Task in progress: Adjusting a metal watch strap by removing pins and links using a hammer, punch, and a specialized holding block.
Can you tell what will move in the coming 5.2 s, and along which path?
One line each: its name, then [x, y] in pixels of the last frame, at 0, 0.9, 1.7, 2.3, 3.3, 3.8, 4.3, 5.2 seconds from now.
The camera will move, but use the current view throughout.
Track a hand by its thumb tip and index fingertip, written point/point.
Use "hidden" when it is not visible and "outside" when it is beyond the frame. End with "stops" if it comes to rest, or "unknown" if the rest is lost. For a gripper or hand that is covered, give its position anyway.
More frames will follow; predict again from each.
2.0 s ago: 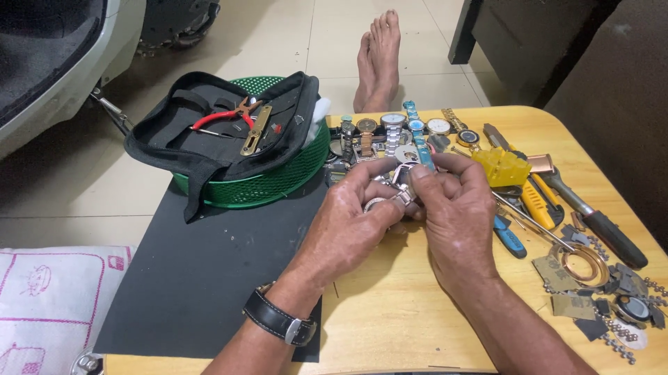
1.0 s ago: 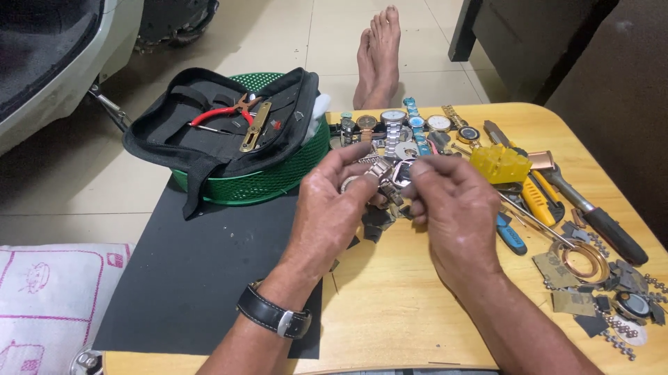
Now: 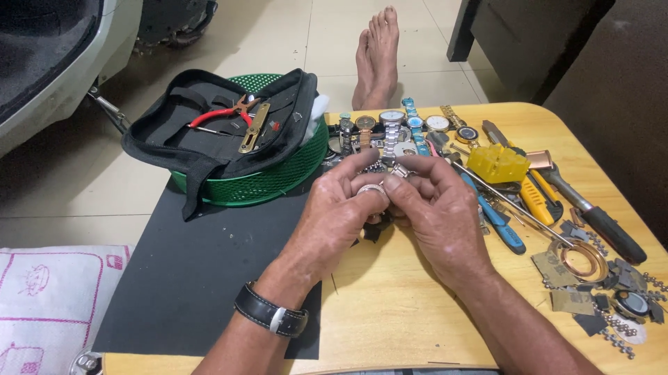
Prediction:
rose-gold metal link wristwatch: [383, 182] [401, 192] [401, 196] [393, 182] [388, 186] [390, 187] [390, 198] [393, 186]
left hand: [384, 197]/[374, 155] [401, 213]/[392, 161] [409, 230]/[403, 174] [391, 193]/[402, 207] [390, 204]/[401, 179] [394, 206]/[403, 182] [393, 190]/[396, 178] [397, 206]/[401, 174]
right hand: [387, 179]/[399, 163] [427, 160]/[439, 154] [441, 158]/[445, 154] [421, 159]/[424, 159] [393, 175]/[403, 160] [388, 173]/[405, 160] [405, 166]/[404, 166] [399, 176]/[414, 157]

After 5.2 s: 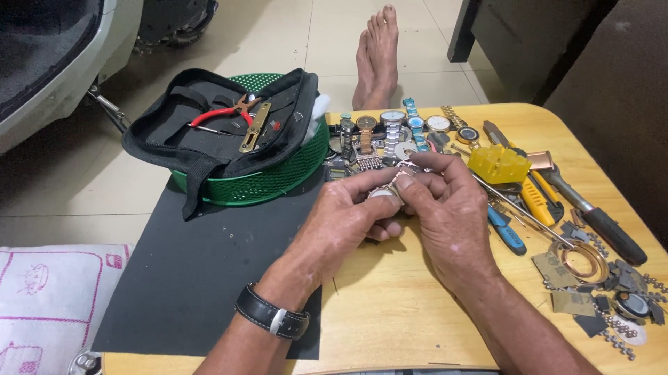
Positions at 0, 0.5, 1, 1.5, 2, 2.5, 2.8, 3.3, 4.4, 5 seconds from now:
rose-gold metal link wristwatch: [392, 186] [395, 188] [398, 195] [401, 196] [395, 192] [394, 192] [405, 197] [401, 197] [403, 196] [386, 187]
left hand: [396, 206]/[400, 175] [399, 209]/[399, 183] [405, 217]/[404, 189] [406, 220]/[401, 191] [400, 215]/[397, 186] [396, 215]/[401, 188] [406, 222]/[408, 191] [400, 224]/[408, 202] [397, 220]/[410, 201] [396, 203]/[402, 178]
right hand: [399, 176]/[413, 157] [404, 177]/[423, 155] [409, 172]/[427, 161] [418, 168]/[431, 162] [404, 176]/[426, 155] [403, 177]/[426, 155] [426, 164]/[436, 156] [425, 168]/[441, 154] [429, 162]/[436, 157] [403, 169]/[404, 162]

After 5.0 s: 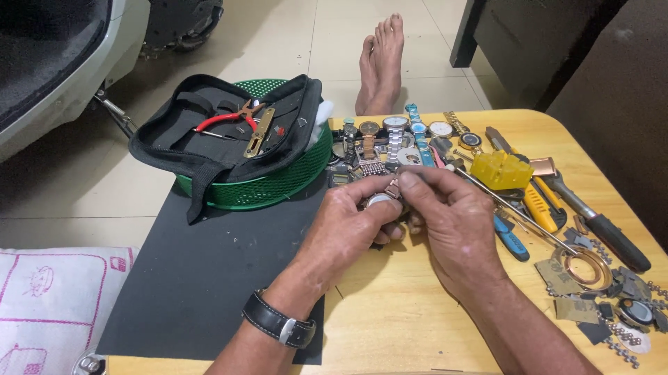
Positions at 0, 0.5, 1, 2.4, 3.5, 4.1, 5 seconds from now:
rose-gold metal link wristwatch: [389, 193] [387, 193] [392, 198] [395, 198] [395, 206] [398, 198] [393, 197]
left hand: [399, 209]/[406, 184] [398, 213]/[404, 175] [406, 222]/[408, 183] [405, 221]/[407, 183] [396, 199]/[398, 191] [406, 217]/[405, 190] [402, 214]/[404, 184]
right hand: [406, 175]/[407, 169] [388, 180]/[397, 190] [399, 177]/[406, 197] [405, 173]/[407, 196] [402, 176]/[408, 172] [411, 178]/[422, 164] [401, 180]/[414, 167]

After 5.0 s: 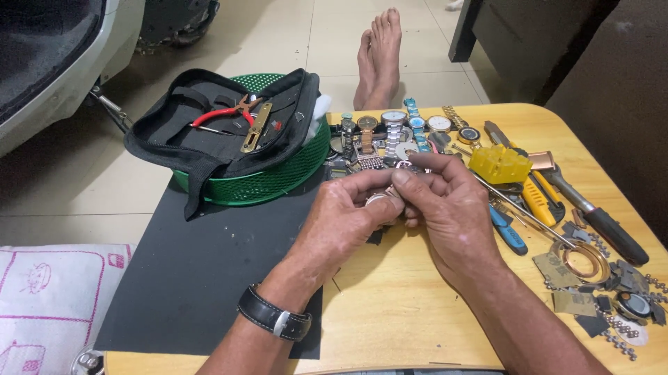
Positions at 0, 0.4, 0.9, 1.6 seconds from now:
right hand: [398, 173]/[411, 160] [405, 170]/[414, 163] [399, 172]/[410, 163] [414, 171]/[411, 160]

